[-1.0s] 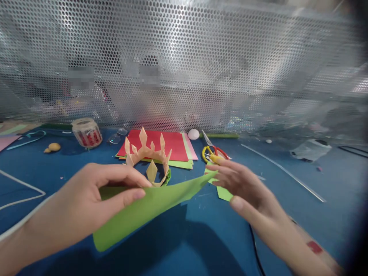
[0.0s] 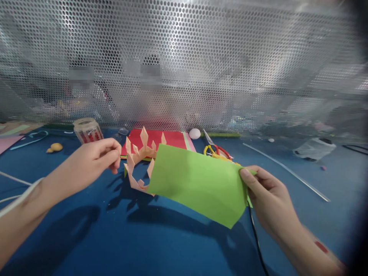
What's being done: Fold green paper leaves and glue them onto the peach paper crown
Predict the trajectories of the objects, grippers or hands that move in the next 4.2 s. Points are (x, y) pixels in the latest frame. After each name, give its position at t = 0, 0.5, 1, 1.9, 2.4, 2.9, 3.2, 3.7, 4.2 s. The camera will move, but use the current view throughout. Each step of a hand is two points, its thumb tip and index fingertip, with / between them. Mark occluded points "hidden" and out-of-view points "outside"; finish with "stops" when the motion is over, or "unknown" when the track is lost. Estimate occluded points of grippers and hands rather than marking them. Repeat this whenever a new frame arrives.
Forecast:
large green paper sheet: (198, 184) (197, 188) (176, 243) (178, 247) (174, 236) (187, 239) (188, 238) (188, 241) (191, 243)
left hand: (121, 153)/(119, 163) (139, 174)/(129, 191) (151, 191)/(151, 193) (177, 236)/(185, 217) (161, 191)/(163, 187) (173, 234)/(181, 211) (177, 227)/(182, 205) (175, 223)/(182, 206) (180, 235)/(185, 210)
right hand: (239, 170)/(238, 179) (245, 173)/(246, 183) (278, 236)/(230, 263) (180, 230)/(183, 239) (202, 198)/(197, 196) (210, 201)/(206, 205) (214, 202)/(209, 207) (215, 203)/(210, 207) (215, 204)/(213, 207)

